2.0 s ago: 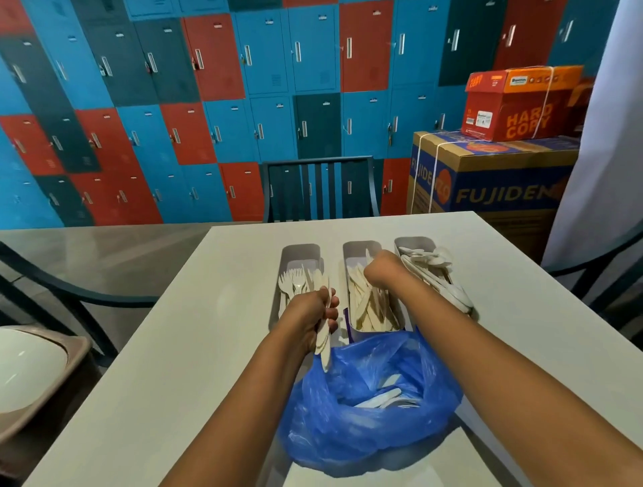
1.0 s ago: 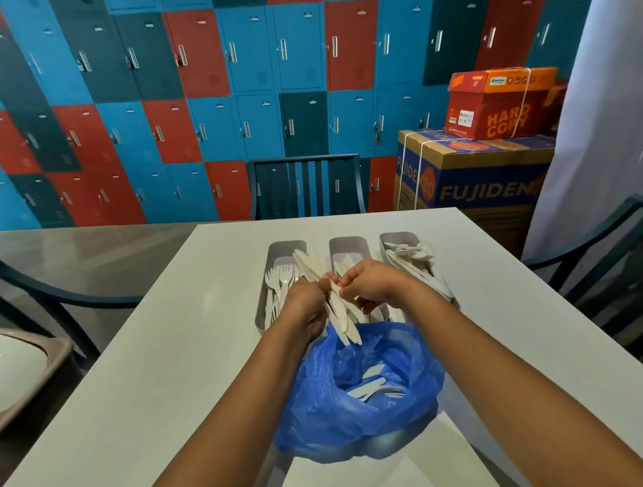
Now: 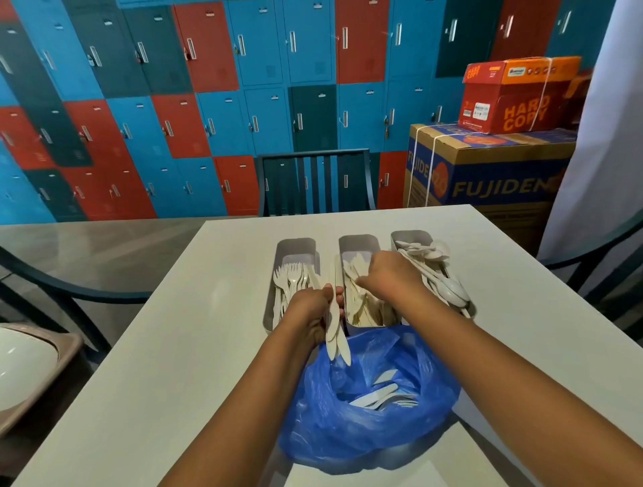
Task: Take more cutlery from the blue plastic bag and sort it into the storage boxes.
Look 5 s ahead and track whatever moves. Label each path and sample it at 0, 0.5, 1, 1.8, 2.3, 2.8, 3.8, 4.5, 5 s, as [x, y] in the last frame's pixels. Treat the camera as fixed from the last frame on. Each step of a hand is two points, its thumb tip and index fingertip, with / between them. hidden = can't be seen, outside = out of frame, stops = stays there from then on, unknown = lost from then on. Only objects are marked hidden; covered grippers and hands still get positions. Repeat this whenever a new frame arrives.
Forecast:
bunch of white plastic knives: [333, 316] [337, 319] [333, 315] [333, 295] [332, 303] [329, 305] [331, 317] [339, 328] [379, 294]
white plastic knife: hidden [345, 283] [350, 270] hidden hidden hidden hidden hidden hidden
white plastic knife: hidden hidden hidden [332, 288] [342, 280] [378, 295] hidden hidden hidden
left hand: [328, 288]/[344, 295] [343, 281]/[351, 292] [333, 276]/[340, 284] [332, 286]/[343, 273] [335, 294]/[344, 281] [328, 283]/[339, 284] [326, 301]/[332, 293] [352, 294]/[356, 294] [245, 298]/[247, 281]
right hand: [359, 276]/[371, 275] [350, 283]/[347, 288] [342, 285]/[346, 290] [337, 294]/[346, 302] [359, 293]/[357, 299] [376, 290]/[377, 294] [379, 280]/[378, 282] [349, 288]/[344, 293] [376, 278]/[367, 281]

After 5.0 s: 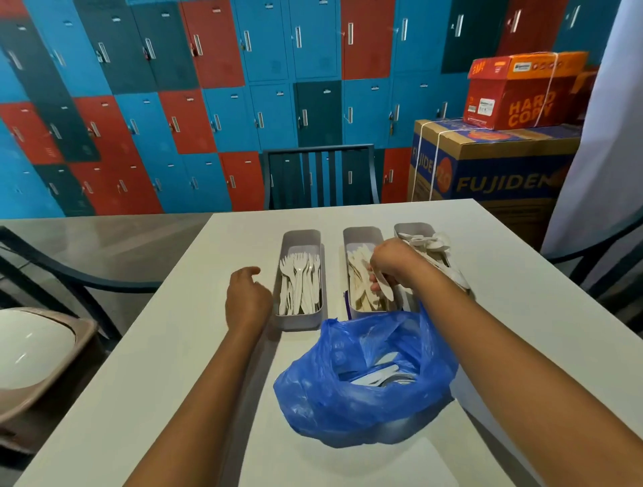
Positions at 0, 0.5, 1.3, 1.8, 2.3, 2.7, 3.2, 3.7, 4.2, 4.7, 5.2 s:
blue plastic bag: [366, 382] [366, 382] [366, 382] [367, 393] [372, 396] [374, 397] [373, 389] [366, 384] [353, 394] [359, 400] [359, 400]
bunch of white plastic forks: [382, 377] [382, 377] [382, 377] [382, 377] [384, 381] [392, 379] [384, 370] [363, 353] [336, 308] [329, 304] [326, 305]
left hand: [253, 285]/[254, 268] [251, 303]/[253, 295] [358, 288]/[374, 293] [366, 400]/[365, 343] [378, 393]/[363, 357] [375, 384]/[370, 362] [358, 369]/[371, 356] [357, 367]/[357, 366] [344, 306]/[347, 311] [336, 289]/[347, 279] [334, 290]/[344, 289]
right hand: [378, 266]/[370, 269] [379, 262]/[373, 251] [381, 324]/[370, 330] [387, 388]/[360, 346] [400, 398]/[360, 344] [405, 400]/[365, 340] [410, 397]/[371, 337] [414, 405]/[375, 336] [369, 387]/[341, 372] [349, 302]/[345, 323] [353, 313]/[357, 326]

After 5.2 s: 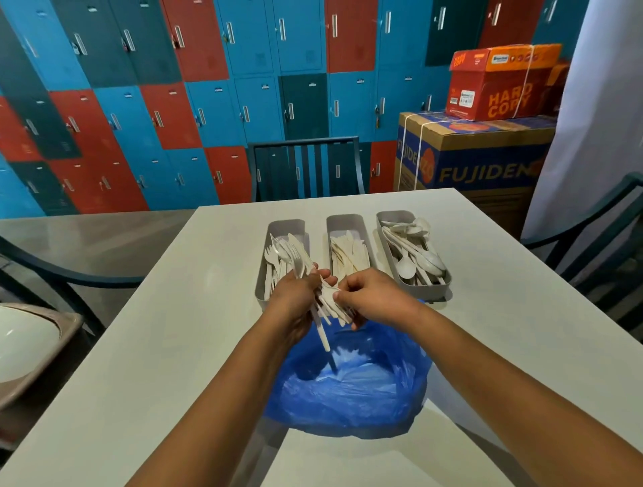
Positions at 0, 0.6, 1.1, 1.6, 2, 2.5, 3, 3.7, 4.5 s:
bunch of white plastic forks: [306, 286] [262, 285] [250, 290] [255, 287] [261, 279] [272, 285] [288, 284] [290, 280] [260, 286]
white plastic fork: [321, 286] [305, 264] [290, 253] [292, 253] [292, 253] [292, 253] hidden hidden hidden
white plastic knife: hidden hidden hidden hidden [277, 285] [333, 275] [343, 263] hidden hidden
white plastic fork: hidden hidden hidden hidden hidden hidden hidden [294, 271] [286, 283]
left hand: [316, 273]/[326, 272] [270, 265]/[276, 264] [262, 276]/[267, 265] [269, 274]/[278, 267] [270, 265]/[281, 252] [284, 270]/[292, 261] [301, 280]/[314, 272] [298, 277]/[311, 265] [277, 281]/[285, 281]
right hand: [333, 293]/[337, 306] [324, 281]/[326, 288] [302, 268]/[290, 263] [299, 273]/[295, 271] [279, 278]/[283, 286] [321, 263]/[322, 269] [341, 262]/[355, 258] [304, 289]/[309, 294] [292, 288]/[294, 296]

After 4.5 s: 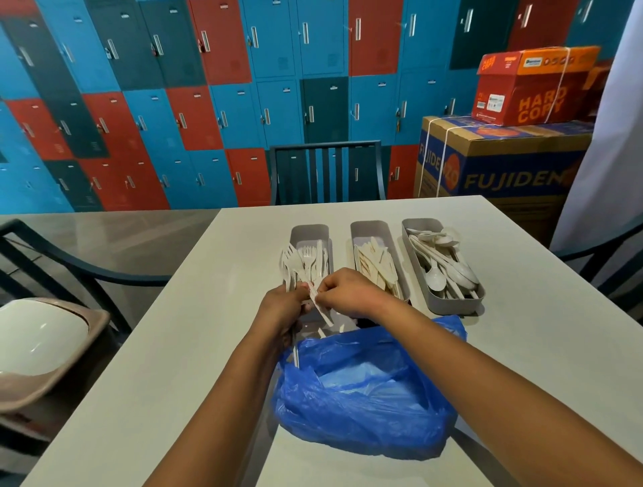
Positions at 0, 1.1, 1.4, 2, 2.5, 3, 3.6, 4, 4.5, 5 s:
blue plastic bag: [364, 394] [364, 394] [364, 394] [364, 394] [364, 394] [364, 394] [364, 394] [364, 394] [367, 397] [366, 353]
bunch of white plastic forks: [293, 296] [281, 299] [281, 291] [287, 284] [286, 287] [302, 262] [308, 265] [314, 263] [310, 272] hidden
white plastic fork: [313, 291] [302, 271] hidden hidden hidden hidden hidden hidden hidden hidden
white plastic fork: hidden hidden [295, 299] [317, 278] [312, 267] hidden hidden hidden hidden hidden
left hand: [303, 289]/[312, 289] [282, 290]/[293, 280] [284, 280]/[294, 271] [286, 292]/[304, 282] [282, 294]/[299, 288] [299, 256]/[296, 249] [312, 269]/[294, 261] [313, 261]/[293, 254] [336, 361]/[325, 332] [319, 281]/[336, 274]
right hand: [319, 296]/[322, 305] [294, 270]/[306, 290] [287, 295]/[295, 304] [318, 283]/[323, 288] [315, 278]/[320, 275] [338, 265]/[343, 273] [340, 297]/[345, 297] [343, 299]/[348, 301] [364, 339]/[364, 335] [366, 274]/[361, 294]

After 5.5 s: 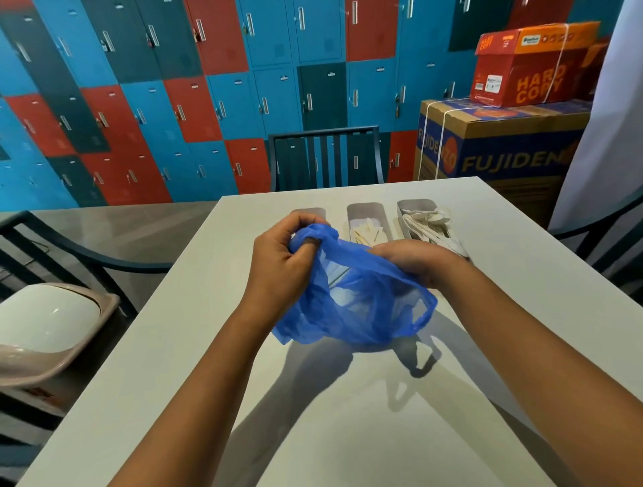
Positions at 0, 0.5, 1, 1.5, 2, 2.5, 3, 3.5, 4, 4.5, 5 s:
blue plastic bag: [352, 291] [346, 324] [348, 333] [340, 324] [326, 347] [333, 368] stops
white plastic knife: [340, 278] [340, 278] [343, 291] [345, 299] [310, 237] [307, 239] [327, 256] [349, 248] [368, 244] [378, 245] hidden
left hand: [313, 232]/[332, 227] [310, 256]/[325, 261] [338, 286]/[362, 290] [339, 311]/[337, 308] [324, 248]/[329, 233] [311, 232]/[310, 221] [300, 248]/[300, 235] [332, 274]/[336, 274] [360, 250]/[358, 233] [371, 249]/[371, 249] [361, 231]/[358, 223]
right hand: [355, 260]/[354, 278] [356, 275]/[351, 281] [364, 281]/[367, 289] [371, 288]/[374, 291] [383, 303]/[386, 305] [331, 277]/[324, 284] [360, 257]/[355, 267] [396, 240]/[396, 230] [483, 252]/[496, 237] [470, 269]/[487, 256] [475, 269]/[491, 261]

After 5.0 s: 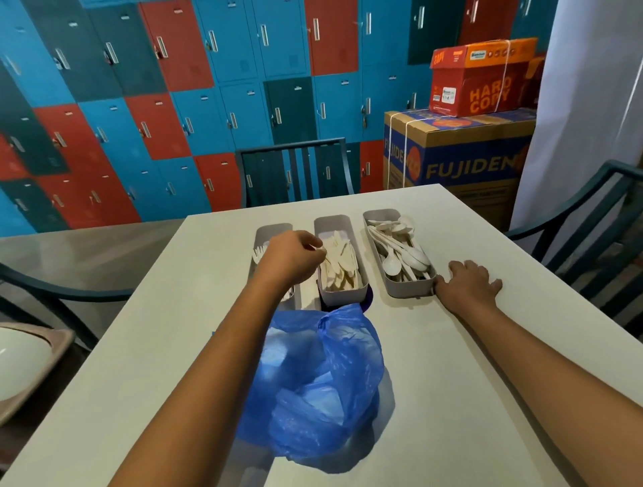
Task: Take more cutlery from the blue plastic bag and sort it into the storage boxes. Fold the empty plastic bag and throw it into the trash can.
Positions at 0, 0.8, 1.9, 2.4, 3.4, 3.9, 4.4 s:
blue plastic bag: [311, 382] [307, 380] [301, 336] [305, 311] [334, 320] [342, 285] [366, 318]
left hand: [322, 247]/[320, 239] [253, 322]/[261, 301] [305, 295]/[304, 280] [280, 232]/[298, 238] [320, 251]/[310, 233] [252, 239]/[265, 228] [319, 268]/[314, 244]
right hand: [439, 275]/[454, 266] [318, 335]/[316, 323] [337, 287]/[309, 268] [329, 261]/[320, 236] [328, 223]/[326, 232] [370, 187]/[379, 178] [334, 199]/[325, 208]

